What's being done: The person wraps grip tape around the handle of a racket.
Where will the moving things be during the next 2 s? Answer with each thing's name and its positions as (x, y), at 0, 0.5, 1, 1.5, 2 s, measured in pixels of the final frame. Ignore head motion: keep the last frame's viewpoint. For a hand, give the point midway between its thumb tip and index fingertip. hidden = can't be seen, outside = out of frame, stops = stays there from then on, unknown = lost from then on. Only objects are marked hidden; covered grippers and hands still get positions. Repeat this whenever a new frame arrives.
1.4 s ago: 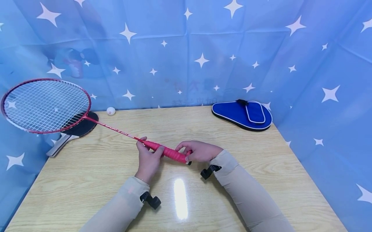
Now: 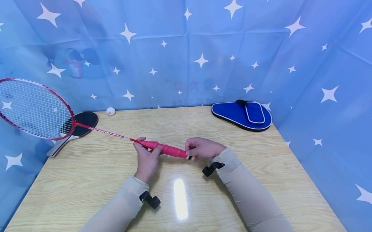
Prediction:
red badminton racket: (93, 129) (91, 130) (92, 132) (92, 134) (92, 141)
right hand: (191, 154) (191, 151) (192, 151) (190, 148) (191, 139)

